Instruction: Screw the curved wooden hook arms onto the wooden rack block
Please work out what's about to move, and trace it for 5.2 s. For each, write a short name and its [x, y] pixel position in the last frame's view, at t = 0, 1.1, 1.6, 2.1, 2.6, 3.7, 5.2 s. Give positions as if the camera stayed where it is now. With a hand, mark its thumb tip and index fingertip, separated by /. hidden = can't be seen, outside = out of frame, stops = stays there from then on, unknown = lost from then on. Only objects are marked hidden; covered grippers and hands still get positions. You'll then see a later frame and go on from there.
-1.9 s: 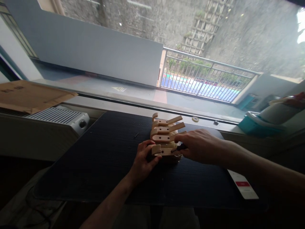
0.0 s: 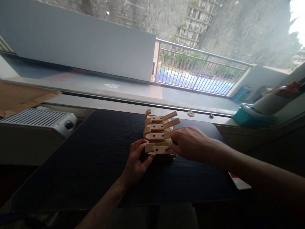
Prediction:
black-handled screwdriver: [170, 148] hidden [187, 134] [187, 142] [188, 139] [196, 155] [181, 148]
curved wooden hook arm: [162, 150] [160, 151] [164, 148] [163, 149] [163, 149] [167, 148] [167, 146]
left hand: [152, 154]/[151, 147] [151, 154]/[151, 147] [152, 155]/[150, 146] [153, 154]/[151, 143] [154, 154]/[151, 143] [129, 133]/[125, 131] [159, 163]/[153, 147]
right hand: [173, 145]/[175, 148] [171, 146]/[172, 152] [188, 142]/[189, 146] [184, 145]/[181, 146] [186, 145]/[181, 146] [193, 159]/[190, 155] [182, 154]/[178, 154]

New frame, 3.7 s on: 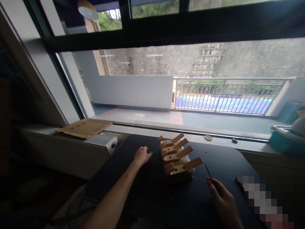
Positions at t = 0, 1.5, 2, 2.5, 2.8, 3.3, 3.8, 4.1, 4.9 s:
black-handled screwdriver: [212, 179] [189, 166] [180, 165] [176, 161] [178, 163] [178, 163] [177, 164] [178, 164] [188, 166]
curved wooden hook arm: [181, 169] [181, 167] [175, 167] [173, 168] [174, 168] [174, 169] [172, 168] [172, 168] [178, 169]
wooden rack block with hooks: [175, 162] [175, 158] stops
left hand: [151, 152]/[148, 150] [170, 177]/[166, 163] [170, 171]/[169, 165] [174, 171]/[170, 168] [174, 171]/[170, 171] [175, 171]/[171, 171] [174, 168]/[172, 170] [173, 168]/[171, 171] [176, 169]/[174, 167]
right hand: [207, 183]/[206, 180] [190, 171]/[187, 171] [180, 168]/[181, 171] [174, 165]/[176, 168] [176, 167]/[176, 169] [176, 166]/[174, 167] [174, 167]/[172, 168] [176, 168]/[175, 172] [189, 168]/[187, 170]

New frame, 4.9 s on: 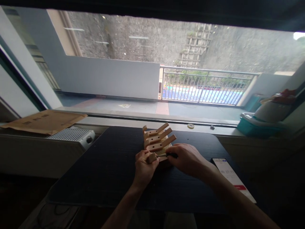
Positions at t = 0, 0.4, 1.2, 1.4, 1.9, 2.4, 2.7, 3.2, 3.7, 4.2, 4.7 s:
black-handled screwdriver: [169, 155] [169, 154] [155, 149] [153, 150] [155, 152] [163, 144] [159, 151] [160, 149] [164, 148] [163, 148] [179, 135]
curved wooden hook arm: [161, 158] [162, 158] [163, 155] [161, 156] [160, 157] [160, 155] [153, 155] [155, 153] [158, 150] [158, 151] [166, 151]
left hand: [158, 158]/[157, 157] [159, 158]/[157, 157] [157, 157]/[157, 155] [157, 157]/[157, 157] [155, 161]/[155, 153] [152, 162]/[154, 154] [152, 162]/[153, 152] [154, 161]/[154, 151] [158, 159]/[159, 152] [157, 159]/[158, 152] [156, 153]/[155, 144]
right hand: [170, 156]/[169, 159] [170, 156]/[172, 162] [161, 146]/[159, 151] [158, 146]/[159, 150] [157, 149]/[154, 151] [164, 145]/[164, 146] [155, 156]/[157, 155] [156, 154]/[158, 153] [159, 154]/[161, 152] [160, 155]/[161, 155] [176, 137]/[175, 139]

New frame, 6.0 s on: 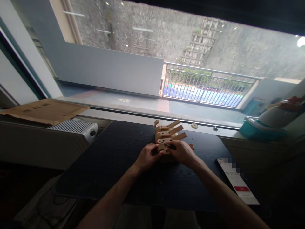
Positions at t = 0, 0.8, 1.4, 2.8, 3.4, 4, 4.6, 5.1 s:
black-handled screwdriver: [170, 146] [170, 145] [170, 144] [170, 145] [168, 144] [179, 140] [174, 146] [168, 145]
curved wooden hook arm: [164, 149] [164, 150] [164, 148] [164, 148] [163, 147] [173, 149] [171, 150] [174, 151]
left hand: [164, 153]/[164, 149] [159, 154]/[154, 148] [164, 152]/[161, 146] [163, 150]/[164, 148] stops
right hand: [168, 149]/[168, 150] [167, 149]/[166, 149] [166, 149]/[168, 152] [165, 151]/[170, 152] [165, 150]/[169, 150] [178, 145]/[175, 143] [175, 148]/[177, 150] [176, 145]/[174, 148]

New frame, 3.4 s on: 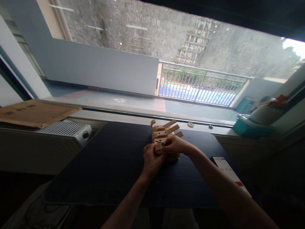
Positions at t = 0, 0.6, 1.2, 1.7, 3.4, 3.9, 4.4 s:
black-handled screwdriver: [164, 144] [176, 140] [170, 146] [165, 146] hidden hidden hidden
curved wooden hook arm: [160, 148] [170, 149] [168, 150] [171, 150] [171, 151] stops
left hand: [165, 151]/[160, 148] [163, 150]/[160, 147] [163, 150]/[160, 148] [163, 150]/[161, 149] [163, 151]/[162, 142] [163, 151]/[163, 146] [163, 152]/[164, 149]
right hand: [162, 150]/[166, 150] [175, 145]/[172, 143] [171, 148]/[174, 150] [173, 145]/[171, 148] [168, 147]/[167, 148] [167, 148]/[168, 147] [167, 150]/[166, 148]

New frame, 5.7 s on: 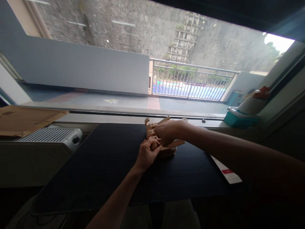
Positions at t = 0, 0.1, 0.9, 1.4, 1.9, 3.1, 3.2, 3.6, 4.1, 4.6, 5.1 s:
curved wooden hook arm: [167, 147] [166, 146] [167, 147] [168, 146] [167, 146] [162, 149] [162, 149] [163, 149] [154, 148] [163, 148] [164, 147]
right hand: [166, 145]/[162, 140] [165, 140]/[161, 139] [163, 142]/[159, 140] [167, 138]/[166, 141] [164, 143]/[161, 138] unknown

